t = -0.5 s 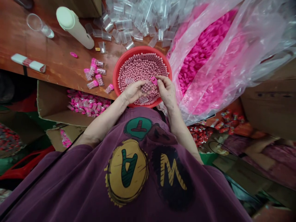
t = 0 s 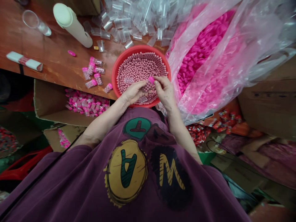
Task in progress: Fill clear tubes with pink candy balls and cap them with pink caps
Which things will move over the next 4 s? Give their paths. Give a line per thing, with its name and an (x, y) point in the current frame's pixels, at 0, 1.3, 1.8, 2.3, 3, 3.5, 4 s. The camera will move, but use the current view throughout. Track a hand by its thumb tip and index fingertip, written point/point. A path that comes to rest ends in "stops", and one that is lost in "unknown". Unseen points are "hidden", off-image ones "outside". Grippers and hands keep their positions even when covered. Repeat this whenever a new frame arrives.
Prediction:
clear tube of pink candy: (148, 87) (141, 91) (138, 94) (124, 86) (105, 76) stops
pink cap: (151, 80) (142, 85) (139, 88) (126, 82) (109, 73) stops
clear plastic tube: (129, 81) (129, 81) (129, 81) (131, 81) (140, 81) (146, 81) (156, 77)
left hand: (148, 81)/(151, 84) (145, 86)/(143, 87) (143, 87)/(140, 91) unknown
right hand: (155, 80)/(151, 77) (142, 88)/(143, 82) (132, 97)/(136, 86) (132, 84)/(130, 77) (162, 87)/(160, 84) (174, 75)/(173, 73) (196, 76)/(195, 74)

